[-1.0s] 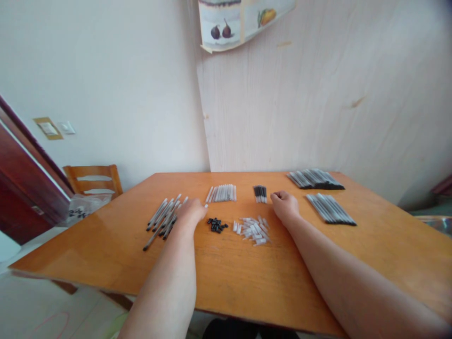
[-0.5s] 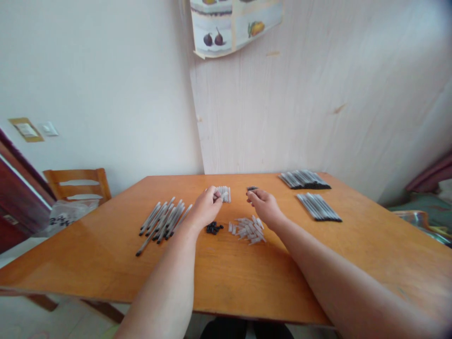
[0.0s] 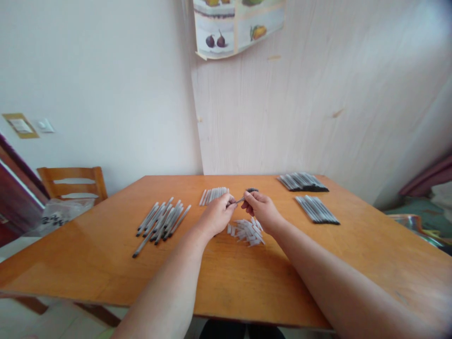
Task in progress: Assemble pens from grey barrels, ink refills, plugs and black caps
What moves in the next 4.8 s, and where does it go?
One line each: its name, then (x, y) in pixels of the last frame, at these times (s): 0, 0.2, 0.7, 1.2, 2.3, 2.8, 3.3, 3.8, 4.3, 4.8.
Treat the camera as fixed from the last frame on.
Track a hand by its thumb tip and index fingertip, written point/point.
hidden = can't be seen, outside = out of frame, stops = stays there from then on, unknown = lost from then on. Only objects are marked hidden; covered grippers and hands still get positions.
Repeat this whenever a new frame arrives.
grey pen barrel: (230, 203) (231, 202) (219, 200) (220, 203) (222, 194) (219, 194) stops
small black pen tip: hidden hidden hidden (220, 224) (234, 206) stops
clear plastic pen plug: (243, 199) (243, 198) (248, 204) (246, 215) hidden hidden hidden hidden hidden hidden
left hand: (236, 205)/(237, 207) (236, 204)/(235, 209) (227, 198)/(226, 200) (222, 197)/(224, 196) (227, 194)/(227, 193) (225, 192)/(223, 194) stops
right hand: (244, 192)/(245, 204) (248, 188)/(249, 199) (249, 207)/(248, 205) (249, 216)/(247, 219) (234, 209)/(237, 216) (236, 206)/(236, 213) (235, 207)/(237, 211) stops

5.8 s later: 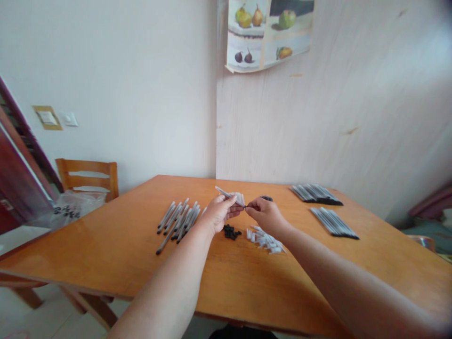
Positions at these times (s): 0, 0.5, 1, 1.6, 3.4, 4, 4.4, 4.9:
grey pen barrel: (230, 197) (221, 198) (217, 200) (218, 200) (214, 195) (219, 198) stops
small black pen tip: (244, 208) (244, 213) (242, 221) (243, 223) hidden hidden hidden hidden
left hand: (237, 196)/(237, 198) (229, 196)/(230, 200) (225, 196)/(225, 200) (226, 196)/(227, 200) (220, 203)/(216, 203) (216, 209)/(215, 206) (220, 208)/(218, 206) (218, 210)/(219, 205)
right hand: (248, 209)/(249, 212) (246, 216)/(247, 219) (244, 222)/(244, 225) (246, 222)/(244, 225) (275, 208)/(278, 212) (279, 207)/(279, 210) stops

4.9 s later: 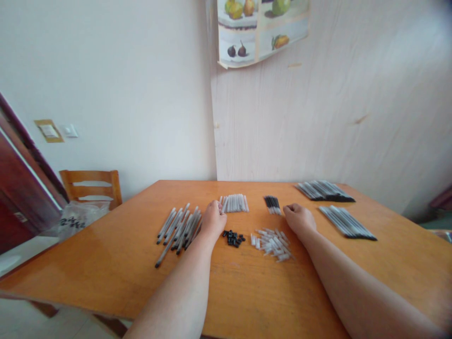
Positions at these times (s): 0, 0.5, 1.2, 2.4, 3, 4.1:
grey pen barrel: hidden hidden hidden (225, 224) (242, 219) (243, 214)
clear plastic pen plug: hidden hidden hidden (234, 203) (253, 213) (253, 205)
left hand: (220, 215)/(221, 209) (224, 212)/(219, 206) (207, 213)/(210, 208) (234, 210)/(233, 211) (254, 216)/(254, 223) (253, 222)/(256, 214)
right hand: (286, 208)/(285, 212) (285, 208)/(285, 214) (285, 208)/(285, 212) (274, 200)/(270, 205) (255, 207)/(255, 218) (265, 205)/(262, 208)

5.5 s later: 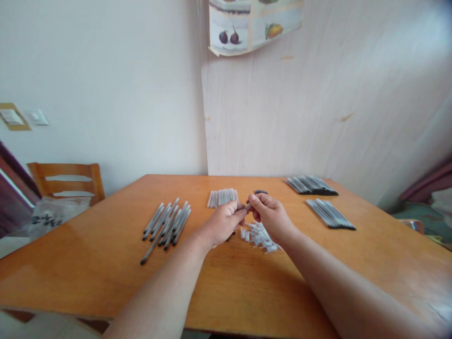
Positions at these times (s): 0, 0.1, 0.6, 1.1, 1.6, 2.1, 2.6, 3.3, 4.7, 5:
grey pen barrel: (239, 210) (239, 210) (236, 216) (229, 218) (224, 214) (226, 212) (226, 203) (224, 200) (214, 200) (207, 200)
small black pen tip: hidden hidden hidden hidden (224, 235) (232, 230) (238, 218) (238, 212) (239, 212) (236, 222)
clear plastic pen plug: (249, 205) (249, 205) (247, 208) (266, 193) (258, 212) (259, 213) hidden hidden hidden hidden
left hand: (250, 209)/(248, 218) (250, 209)/(247, 218) (246, 211)/(244, 218) (238, 208)/(239, 214) (228, 205)/(229, 203) (225, 201)/(225, 200) (224, 197)/(224, 195) (229, 199)/(228, 200) (219, 195)/(220, 199) (214, 195)/(214, 199)
right hand: (252, 197)/(249, 207) (252, 196)/(250, 207) (250, 198)/(247, 208) (269, 188)/(267, 194) (258, 215)/(261, 217) (260, 215)/(261, 220) (238, 220)/(241, 230) (240, 214)/(245, 223) (240, 214)/(243, 220) (238, 222)/(237, 224)

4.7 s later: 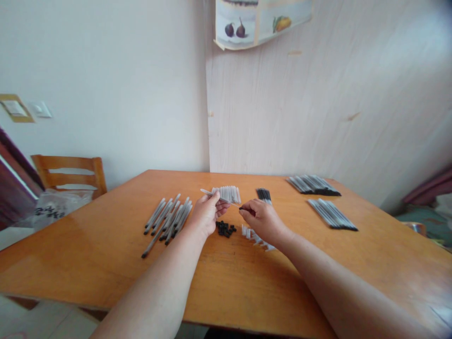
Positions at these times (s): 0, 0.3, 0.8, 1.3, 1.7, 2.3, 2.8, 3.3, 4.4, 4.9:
grey pen barrel: (215, 196) (208, 196) (210, 196) (215, 197) (208, 195) (200, 195) (205, 192) (209, 193) (212, 194) (214, 193)
thin black ink refill: hidden hidden hidden (231, 203) (229, 200) (274, 190) (272, 198) (274, 197) (272, 197) (270, 197)
small black pen tip: (241, 209) (238, 219) (236, 229) hidden hidden hidden hidden hidden hidden hidden
left hand: (221, 192)/(222, 195) (216, 191)/(215, 195) (216, 192)/(217, 195) (220, 192)/(221, 196) (214, 191)/(213, 195) (205, 191)/(207, 196) (218, 201)/(212, 196) (218, 204)/(212, 198) (218, 204)/(214, 201) (216, 204)/(215, 201)
right hand: (242, 211)/(244, 217) (240, 219)/(239, 221) (238, 226)/(239, 227) (240, 211)/(241, 213) (247, 208)/(247, 212) (280, 197)/(281, 202) (274, 201)/(276, 205) (277, 202)/(275, 204) (276, 203)/(272, 200) (277, 202)/(279, 193)

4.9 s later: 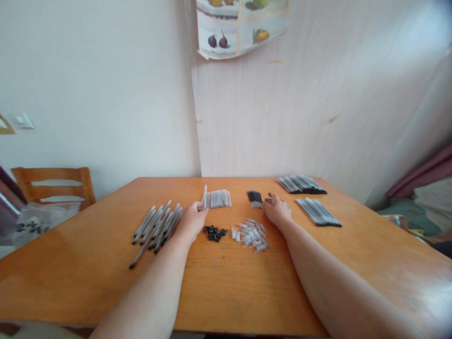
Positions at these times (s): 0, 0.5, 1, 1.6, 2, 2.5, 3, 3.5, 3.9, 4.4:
loose bunch of grey pens: (157, 227) (157, 227) (157, 227) (157, 227) (157, 227) (168, 227) (166, 225) (173, 228) (173, 227) (177, 226)
left hand: (207, 209)/(207, 206) (204, 209)/(203, 206) (205, 207)/(205, 207) (201, 200)/(202, 203) (183, 207)/(182, 210) (176, 215)/(171, 215) (185, 220)/(183, 217) (174, 215)/(174, 215) (168, 214)/(164, 213) (177, 214)/(179, 211)

